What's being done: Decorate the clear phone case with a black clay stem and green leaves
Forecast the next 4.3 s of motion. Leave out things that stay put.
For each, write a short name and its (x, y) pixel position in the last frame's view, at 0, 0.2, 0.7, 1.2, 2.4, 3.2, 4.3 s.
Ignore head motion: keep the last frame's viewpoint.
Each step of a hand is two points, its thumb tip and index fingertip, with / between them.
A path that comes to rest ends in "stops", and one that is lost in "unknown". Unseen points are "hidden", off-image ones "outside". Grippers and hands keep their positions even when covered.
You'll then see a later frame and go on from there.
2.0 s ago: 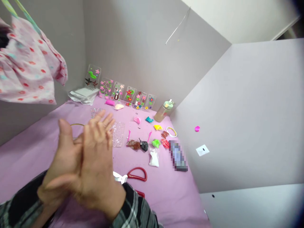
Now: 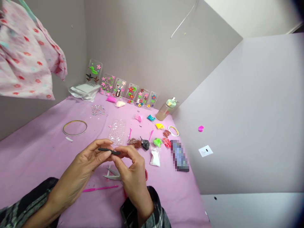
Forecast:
black clay strip: (109, 151) (110, 153) (108, 152) (109, 149) (117, 133) stops
left hand: (112, 150)/(111, 145) (113, 154)/(111, 149) (111, 153)/(110, 153) (109, 148)/(110, 148) (121, 130)/(116, 133) (122, 132)/(119, 133) (119, 128)/(119, 129)
right hand: (112, 155)/(111, 149) (115, 154)/(112, 152) (112, 156)/(110, 154) (113, 155)/(113, 150) (117, 148)/(115, 147) (118, 141)/(114, 137) (115, 144)/(112, 140)

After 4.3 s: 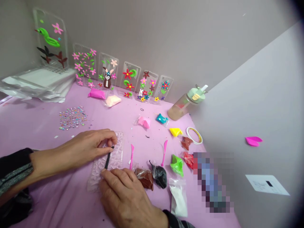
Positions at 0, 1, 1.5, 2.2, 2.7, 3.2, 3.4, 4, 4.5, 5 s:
left hand: (111, 148)/(112, 149) (113, 143)/(117, 149) (112, 141)/(116, 149) (115, 145)/(108, 147) (116, 142)/(109, 146) (116, 145)/(109, 147) (117, 144)/(106, 149) (114, 144)/(107, 149) (116, 143)/(108, 145) (117, 141)/(110, 145)

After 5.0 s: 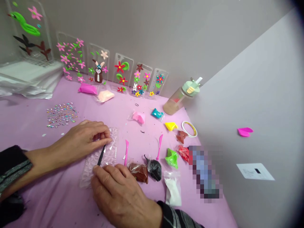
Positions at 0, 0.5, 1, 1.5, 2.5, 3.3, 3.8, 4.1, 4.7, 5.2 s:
left hand: (110, 137)/(104, 142) (112, 138)/(105, 142) (110, 137)/(103, 140) (109, 142)/(99, 145) (107, 133)/(99, 141) (107, 137)/(102, 143) (108, 134)/(100, 142) (109, 134)/(103, 138) (105, 137)/(112, 130) (106, 138)/(115, 129)
right hand: (95, 190)/(90, 178) (95, 192)/(91, 182) (92, 196)/(91, 178) (92, 194)/(91, 179) (91, 197)/(91, 180) (91, 195)/(91, 180) (90, 195)/(91, 180) (91, 195)/(92, 180) (90, 196)/(92, 181) (89, 198)/(92, 183)

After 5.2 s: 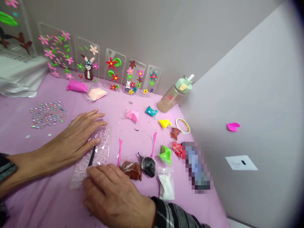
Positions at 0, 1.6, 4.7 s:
black clay strip: (93, 155) (85, 171) (85, 171)
left hand: (98, 138)/(107, 127) (78, 137)/(89, 140) (76, 191)/(86, 169)
right hand: (81, 200)/(84, 183) (64, 227)/(92, 212) (116, 192)/(105, 202)

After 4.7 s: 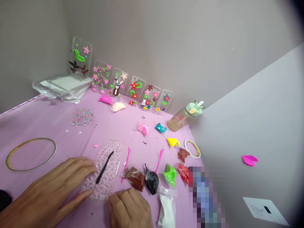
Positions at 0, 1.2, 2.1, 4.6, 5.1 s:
left hand: (86, 187)/(98, 168) (103, 191)/(106, 156) (93, 196)/(101, 167) (74, 188)/(89, 180) (78, 187)/(91, 188)
right hand: (119, 196)/(108, 203) (98, 181)/(105, 169) (92, 190)/(99, 181) (152, 176)/(152, 167) (136, 180)/(129, 170)

